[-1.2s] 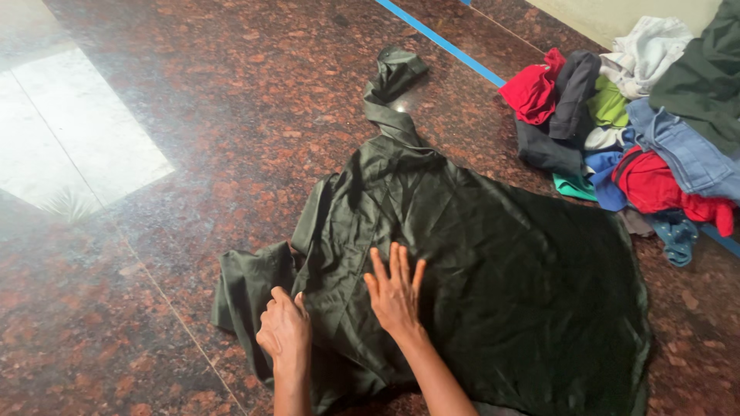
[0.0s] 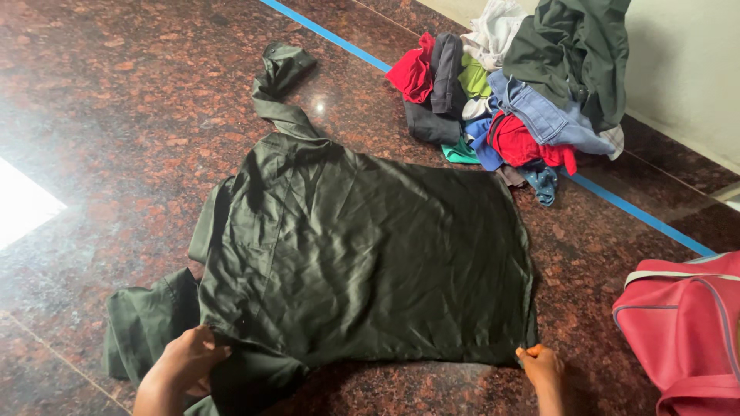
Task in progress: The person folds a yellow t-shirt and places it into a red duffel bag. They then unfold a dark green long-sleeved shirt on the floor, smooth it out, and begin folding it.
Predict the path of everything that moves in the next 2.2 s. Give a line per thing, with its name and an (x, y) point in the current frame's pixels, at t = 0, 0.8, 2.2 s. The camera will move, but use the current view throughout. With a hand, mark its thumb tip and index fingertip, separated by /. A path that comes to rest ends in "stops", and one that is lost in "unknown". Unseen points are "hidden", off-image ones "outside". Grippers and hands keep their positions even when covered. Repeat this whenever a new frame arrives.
dark green long-sleeved shirt: (361, 257) (357, 233) (357, 233)
left hand: (226, 352)/(212, 352) (234, 265)/(225, 263) (205, 288)/(186, 264)
right hand: (513, 344)/(526, 351) (512, 270)/(517, 275) (289, 319)/(283, 295)

